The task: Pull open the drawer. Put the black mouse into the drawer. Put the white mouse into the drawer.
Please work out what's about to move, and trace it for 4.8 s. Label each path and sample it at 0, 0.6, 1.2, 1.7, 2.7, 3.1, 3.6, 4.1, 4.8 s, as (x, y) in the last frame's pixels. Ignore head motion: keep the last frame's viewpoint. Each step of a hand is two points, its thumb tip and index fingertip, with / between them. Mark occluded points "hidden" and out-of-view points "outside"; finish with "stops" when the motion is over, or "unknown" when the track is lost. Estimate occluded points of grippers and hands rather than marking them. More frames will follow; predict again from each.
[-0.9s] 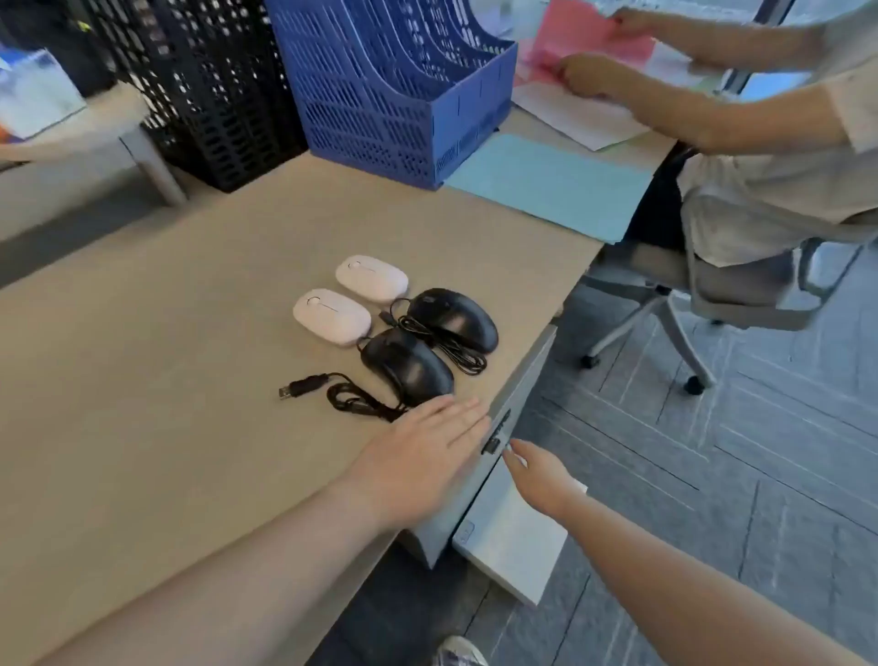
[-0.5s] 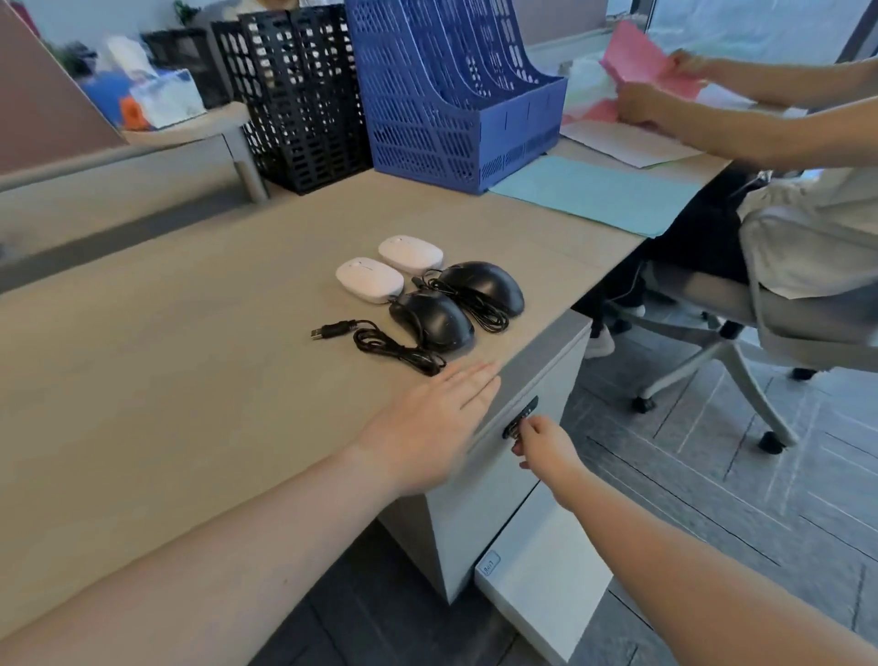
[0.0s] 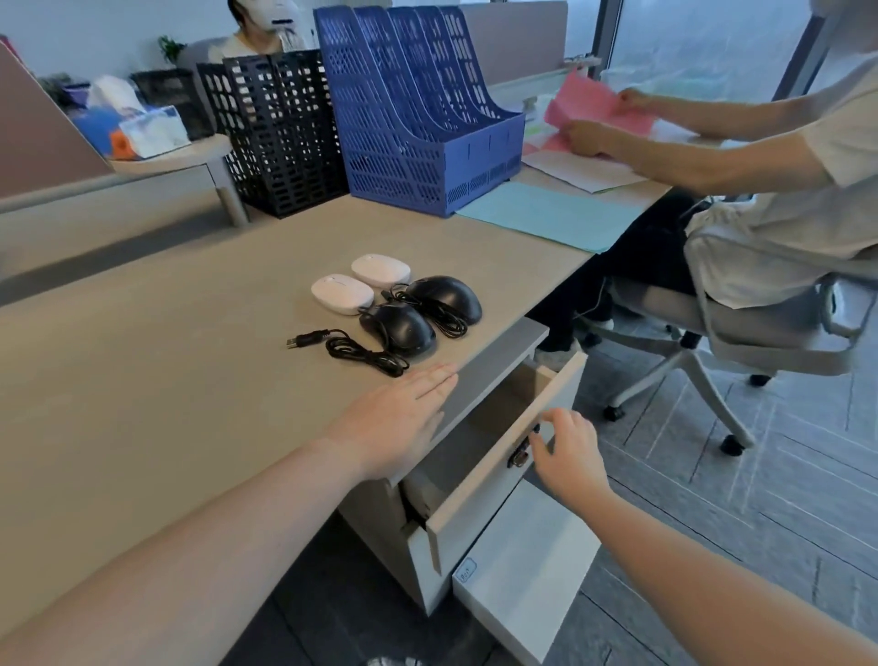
wooden drawer: (502, 456) (521, 475) (549, 510) (560, 508) stops
black wired mouse: (398, 328) (398, 328) (398, 328) (398, 328) (465, 412) (546, 483) (498, 497) (496, 491) (484, 472)
black wired mouse: (446, 299) (446, 299) (446, 299) (446, 299) (568, 359) (600, 416) (518, 428) (511, 430) (515, 435)
left hand: (442, 409)/(458, 365) (447, 420)/(449, 360) (438, 403)/(439, 387) (341, 351)/(408, 297) (437, 443)/(470, 384) (500, 489)/(553, 447) (467, 488)/(512, 462) (482, 468)/(509, 456) (399, 306)/(385, 288)
right hand: (535, 434)/(537, 428) (549, 435)/(554, 453) (632, 479)/(654, 502) (473, 325)/(486, 281) (564, 384)/(562, 331) (593, 441)/(588, 403) (520, 443)/(520, 401) (513, 446)/(514, 409) (425, 282)/(428, 275)

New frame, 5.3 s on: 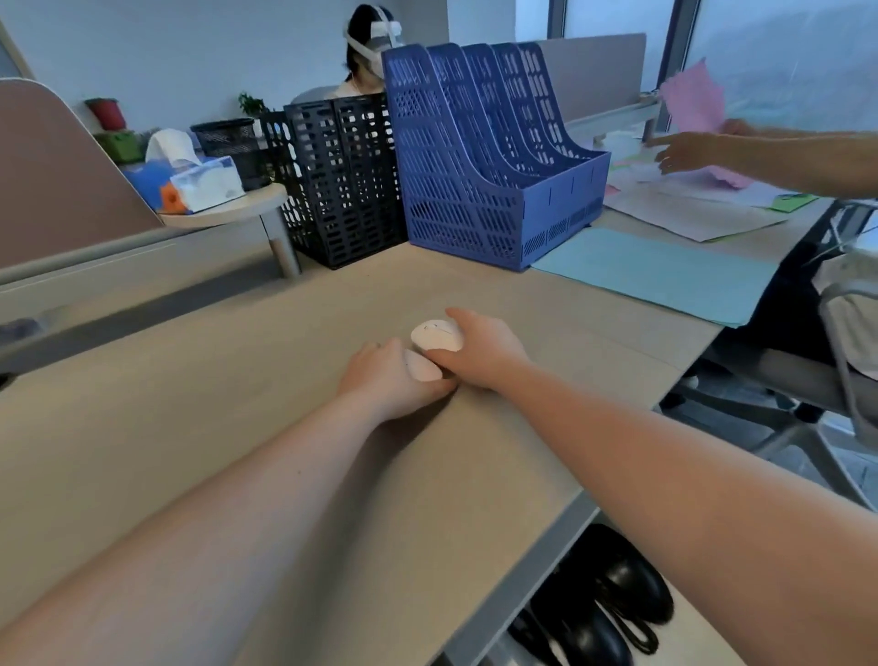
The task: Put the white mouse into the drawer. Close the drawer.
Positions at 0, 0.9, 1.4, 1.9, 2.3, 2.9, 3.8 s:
wooden drawer: (672, 632) (672, 632) (672, 632) (672, 632) (672, 632) outside (565, 556)
white wireless mouse: (416, 367) (711, 624) outside outside outside outside hidden
white wireless mouse: (439, 336) (766, 602) outside outside outside outside hidden
left hand: (458, 378)/(405, 360) outside/(673, 562) outside outside outside (626, 485)/(576, 397) (538, 437)/(493, 384)
right hand: (424, 345)/(450, 304) (739, 621)/(764, 597) outside outside/(722, 665) (777, 657)/(769, 624) outside (616, 515)/(616, 485)

